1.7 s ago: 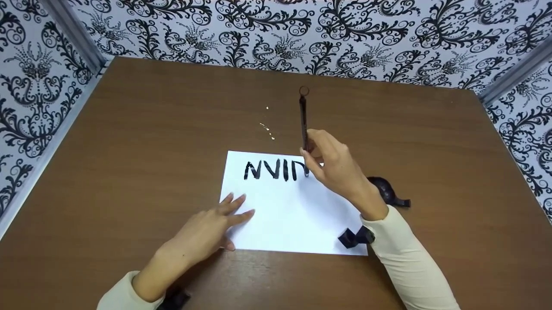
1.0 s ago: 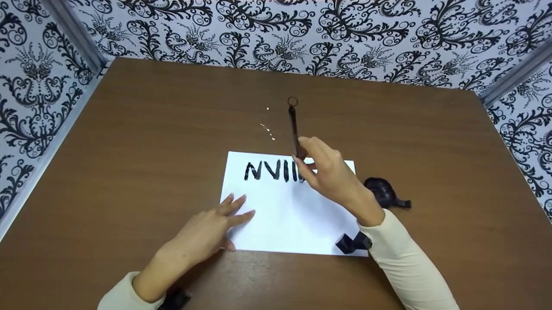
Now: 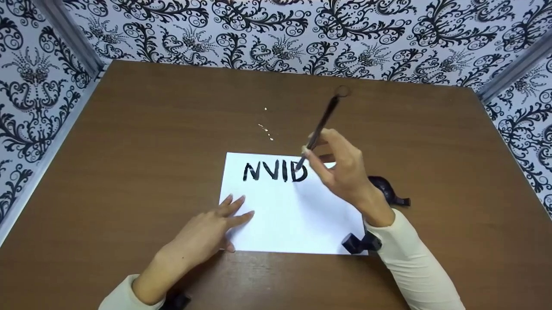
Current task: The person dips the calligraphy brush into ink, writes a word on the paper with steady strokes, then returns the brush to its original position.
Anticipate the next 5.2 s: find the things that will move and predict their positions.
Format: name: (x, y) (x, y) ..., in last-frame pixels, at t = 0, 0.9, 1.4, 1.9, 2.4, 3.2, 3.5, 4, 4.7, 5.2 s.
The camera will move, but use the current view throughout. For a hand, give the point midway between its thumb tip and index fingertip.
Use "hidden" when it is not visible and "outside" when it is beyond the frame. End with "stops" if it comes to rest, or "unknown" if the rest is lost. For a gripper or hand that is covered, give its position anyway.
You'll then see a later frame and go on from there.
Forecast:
dark calligraphy brush: (317, 133) (343, 136) (339, 138) (336, 139) (335, 140) (333, 142) (330, 144) (331, 144) (357, 127) (360, 127)
right hand: (309, 148) (335, 146) (332, 147) (330, 148) (329, 150) (327, 154) (325, 156) (327, 156) (348, 140) (350, 139)

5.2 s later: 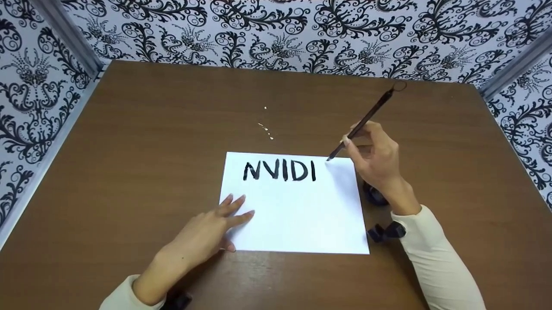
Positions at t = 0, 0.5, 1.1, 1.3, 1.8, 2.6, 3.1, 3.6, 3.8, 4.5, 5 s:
dark calligraphy brush: (360, 126) (356, 128) (351, 130) (348, 132) (343, 136) (338, 139) (339, 140) (357, 129) stops
right hand: (350, 137) (348, 139) (344, 142) (341, 143) (338, 146) (333, 153) (333, 153) (347, 141) stops

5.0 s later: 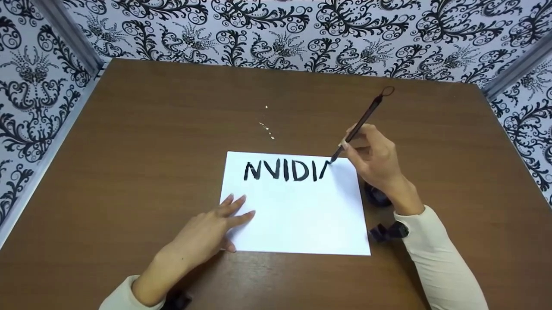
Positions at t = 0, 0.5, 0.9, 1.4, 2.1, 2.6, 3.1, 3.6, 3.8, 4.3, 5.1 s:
dark calligraphy brush: (356, 129) (355, 130) (354, 131) (352, 134) (359, 128) (358, 129) (357, 129) (357, 129) (357, 129) (357, 129) (418, 109)
right hand: (348, 141) (349, 142) (348, 145) (348, 147) (350, 142) (349, 142) (349, 142) (349, 142) (349, 142) (350, 143) (396, 125)

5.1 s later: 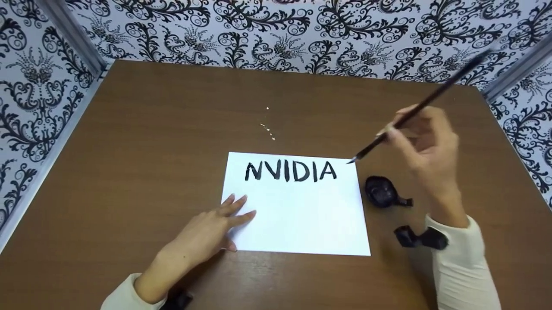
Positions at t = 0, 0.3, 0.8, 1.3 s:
dark calligraphy brush: (417, 110) (437, 106) (416, 149) (406, 172)
right hand: (395, 125) (422, 120) (419, 141) (409, 158)

